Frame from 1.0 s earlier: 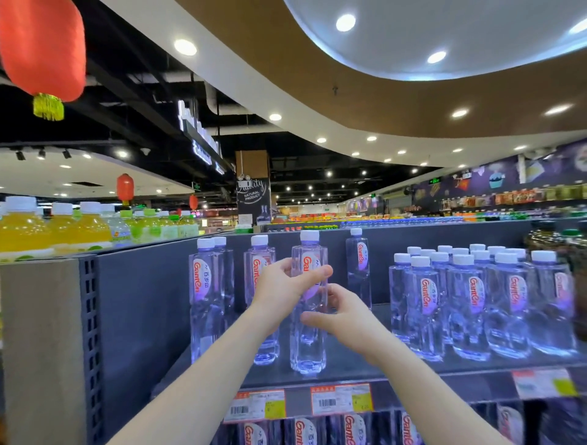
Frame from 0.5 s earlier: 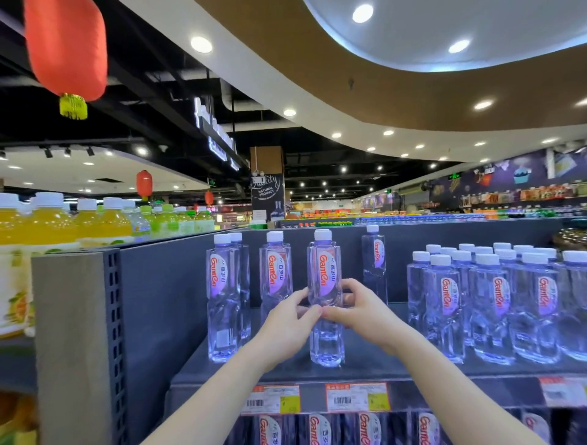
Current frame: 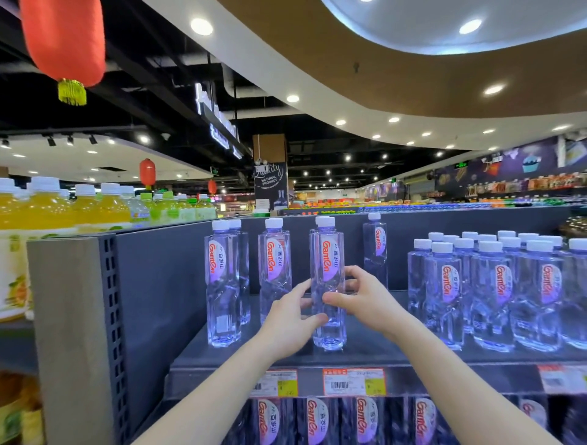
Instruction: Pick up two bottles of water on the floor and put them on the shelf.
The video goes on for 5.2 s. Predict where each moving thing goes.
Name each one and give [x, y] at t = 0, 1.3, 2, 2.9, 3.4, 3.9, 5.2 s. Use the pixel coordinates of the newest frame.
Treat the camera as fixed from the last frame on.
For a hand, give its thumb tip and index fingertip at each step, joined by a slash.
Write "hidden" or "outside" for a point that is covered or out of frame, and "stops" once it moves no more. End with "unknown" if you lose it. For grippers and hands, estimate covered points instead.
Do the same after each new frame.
left hand: [326, 313]/[319, 272] [325, 309]/[319, 277] [296, 312]/[258, 297] [279, 319]/[260, 304] [277, 319]/[263, 301] [220, 304]/[205, 291] [276, 314]/[274, 298]
right hand: [323, 296]/[328, 276] [324, 292]/[330, 273] [323, 312]/[336, 288] [282, 317]/[296, 297] [281, 317]/[289, 307] [245, 308]/[246, 297] [302, 283]/[304, 281]

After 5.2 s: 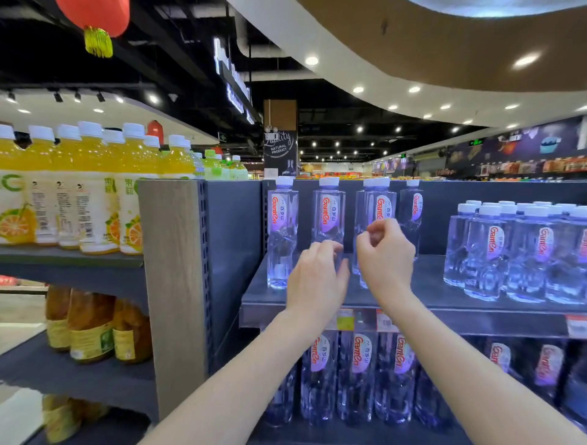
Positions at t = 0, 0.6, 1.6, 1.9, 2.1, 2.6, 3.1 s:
left hand: [343, 259]/[338, 247] [373, 264]/[362, 254] [474, 273]/[455, 260] [483, 276]/[455, 257] [480, 275]/[458, 260] [478, 275]/[457, 260] [473, 274]/[458, 259]
right hand: [366, 235]/[367, 233] [382, 267]/[390, 251] [502, 261]/[509, 258] [498, 281]/[501, 274] [497, 281]/[501, 276] [496, 276]/[497, 266] [494, 278]/[495, 269]

